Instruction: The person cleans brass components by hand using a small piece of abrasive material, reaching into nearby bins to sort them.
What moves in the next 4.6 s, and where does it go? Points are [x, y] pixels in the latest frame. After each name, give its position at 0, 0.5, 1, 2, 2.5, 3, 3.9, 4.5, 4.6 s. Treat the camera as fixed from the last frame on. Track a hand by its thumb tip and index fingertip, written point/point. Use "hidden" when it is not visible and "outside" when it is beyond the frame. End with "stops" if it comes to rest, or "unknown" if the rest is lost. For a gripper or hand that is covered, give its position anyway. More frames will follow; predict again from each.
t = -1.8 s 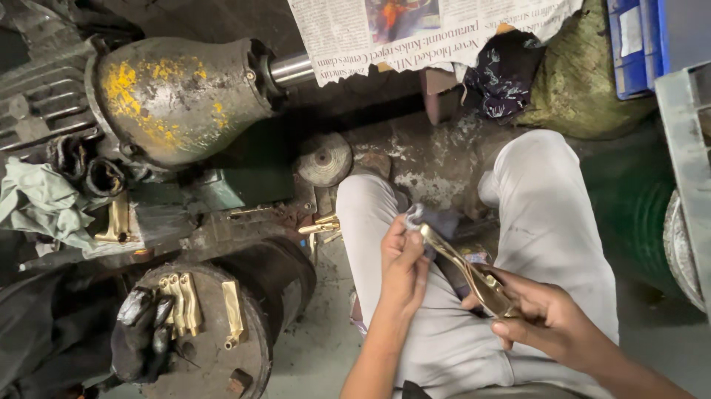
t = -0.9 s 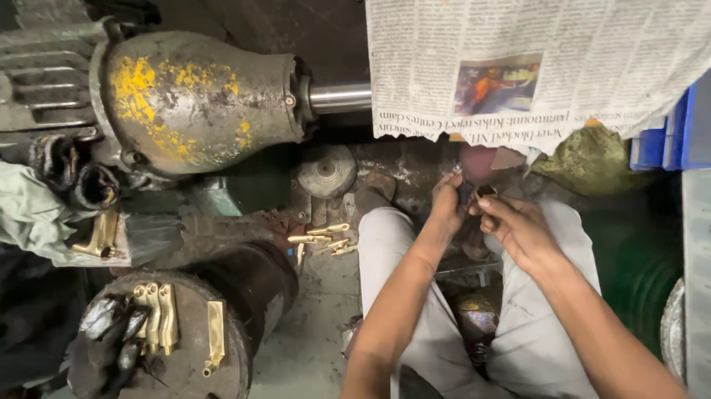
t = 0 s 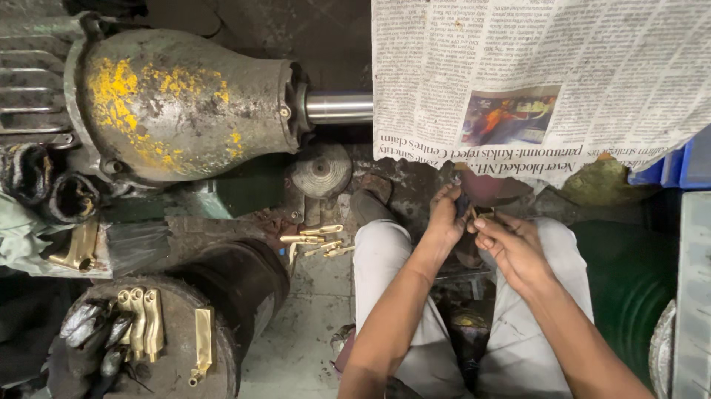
polished brass lever handle: [478, 214] [476, 212] [476, 203] outside [487, 233] [484, 217] [475, 210] outside outside
small blue-grey cloth: [461, 202] [460, 199] [456, 192] outside [463, 217] [465, 206] [455, 199] outside outside
left hand: [458, 187]/[460, 184] [458, 185]/[459, 182] [454, 182]/[458, 180] outside [461, 202]/[464, 203] [464, 192]/[466, 191] [452, 189]/[453, 188] outside outside
right hand: [481, 222]/[477, 221] [479, 221]/[475, 221] [478, 220]/[471, 219] outside [504, 256]/[493, 255] [492, 231]/[486, 229] [482, 235]/[473, 233] outside outside

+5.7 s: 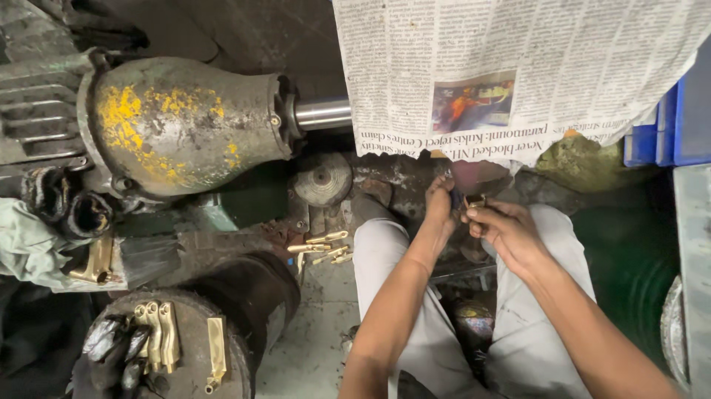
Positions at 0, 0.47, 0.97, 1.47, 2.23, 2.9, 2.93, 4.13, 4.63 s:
polished brass lever handle: [471, 202] [474, 197] outside [528, 375] [485, 266] outside outside outside outside
small blue-grey cloth: [454, 193] [456, 187] [461, 318] [495, 280] [435, 224] [400, 239] [403, 241] [401, 243] [418, 250]
left hand: [452, 180]/[456, 176] [451, 169]/[453, 170] [449, 332]/[445, 326] [482, 294]/[481, 290] [434, 228]/[433, 219] [400, 219]/[397, 213] [403, 221]/[400, 214] [399, 219]/[396, 219] [415, 238]/[415, 241]
right hand: [474, 211]/[468, 208] [476, 208]/[469, 207] outside/[486, 387] outside/[514, 372] [526, 317]/[505, 301] outside outside outside outside

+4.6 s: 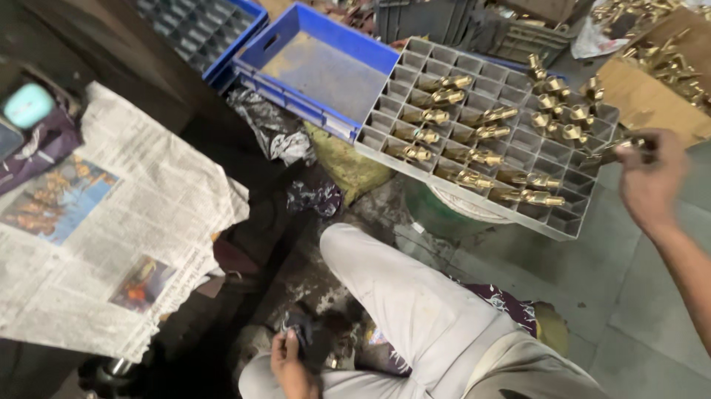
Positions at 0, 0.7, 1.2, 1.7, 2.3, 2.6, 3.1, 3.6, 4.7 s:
polished brass lever handle: [614, 151] [368, 362] [363, 389] [369, 383] outside outside outside [370, 377] outside
small blue-grey cloth: [302, 336] outside outside outside outside outside outside [332, 394] [349, 382]
left hand: [290, 333]/[294, 333] outside/[363, 398] outside outside outside outside outside outside/[334, 383] outside/[357, 380]
right hand: [620, 150]/[629, 147] [391, 321]/[373, 311] [392, 358]/[367, 343] [395, 332]/[393, 341] outside outside [399, 388]/[367, 371] [418, 376]/[400, 366] outside

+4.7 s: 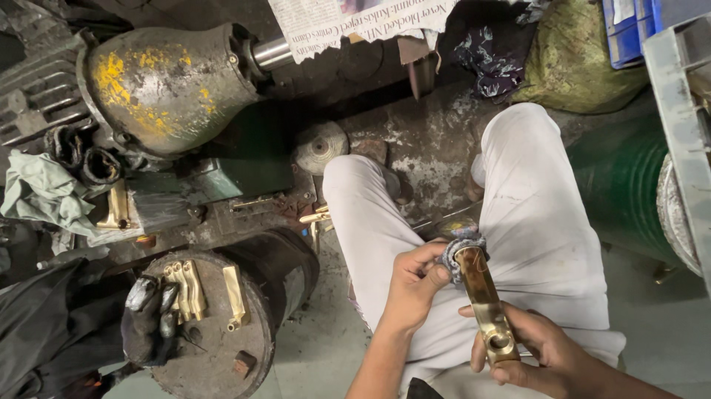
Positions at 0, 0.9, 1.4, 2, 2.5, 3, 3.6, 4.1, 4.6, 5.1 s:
polished brass lever handle: [485, 305] [520, 228] [526, 228] [533, 227] [531, 224] [455, 268] [456, 284] [447, 169] [433, 121] [434, 127]
small blue-grey cloth: [461, 253] [268, 319] [240, 366] [388, 202] [339, 179] [374, 208] [429, 251] [420, 161] [414, 117] [416, 121]
small brown polishing compound block: [243, 362] [243, 362] [249, 349] [408, 193] [354, 158] [293, 269] [240, 367] stops
left hand: [449, 270]/[462, 257] [254, 339]/[261, 318] [251, 347]/[246, 372] [401, 208]/[398, 191] [358, 179]/[348, 167] unknown
right hand: [496, 371]/[464, 311] [525, 282]/[520, 252] unknown

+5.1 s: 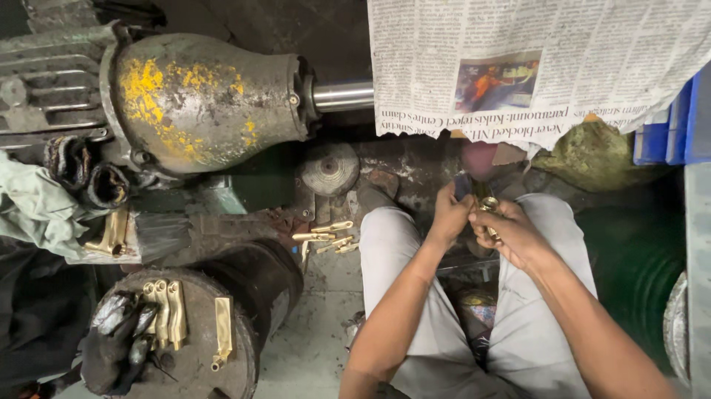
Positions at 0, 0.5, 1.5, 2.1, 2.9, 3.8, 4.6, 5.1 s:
polished brass lever handle: [484, 204] [489, 198] outside [496, 239] [483, 204] [478, 195] outside [511, 261]
small blue-grey cloth: [461, 186] [459, 179] outside [469, 226] [462, 187] [453, 182] [552, 395] [482, 248]
left hand: [472, 195]/[475, 188] [474, 194]/[475, 192] outside [469, 217]/[481, 220] [461, 183]/[471, 184] [455, 179]/[464, 177] outside/[536, 397] [482, 242]/[492, 239]
right hand: [473, 215]/[477, 215] [476, 206]/[481, 209] outside [490, 271]/[482, 257] [472, 219]/[471, 209] [469, 223]/[466, 210] outside [507, 301]/[497, 278]

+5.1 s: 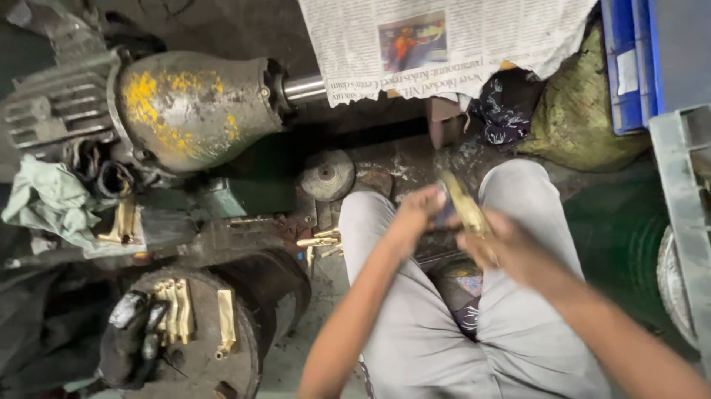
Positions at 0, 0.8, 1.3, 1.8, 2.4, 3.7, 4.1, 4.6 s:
polished brass lever handle: [468, 211] [446, 167] [446, 162] [465, 292] [495, 319] [447, 170] [433, 225] [490, 332]
small blue-grey cloth: [444, 204] [431, 161] [433, 152] [429, 265] [473, 277] [433, 163] [401, 201] [458, 273]
left hand: [442, 198]/[453, 196] [431, 155]/[440, 155] [429, 150]/[437, 153] [435, 277]/[440, 267] [469, 292]/[474, 279] [432, 156]/[439, 159] [409, 219]/[413, 203] [452, 296]/[451, 266]
right hand: [464, 243]/[457, 227] [434, 179]/[434, 170] [434, 177]/[433, 169] [466, 350]/[453, 309] [486, 368]/[474, 320] [435, 181]/[436, 172] [442, 277]/[432, 248] [490, 377]/[488, 321]

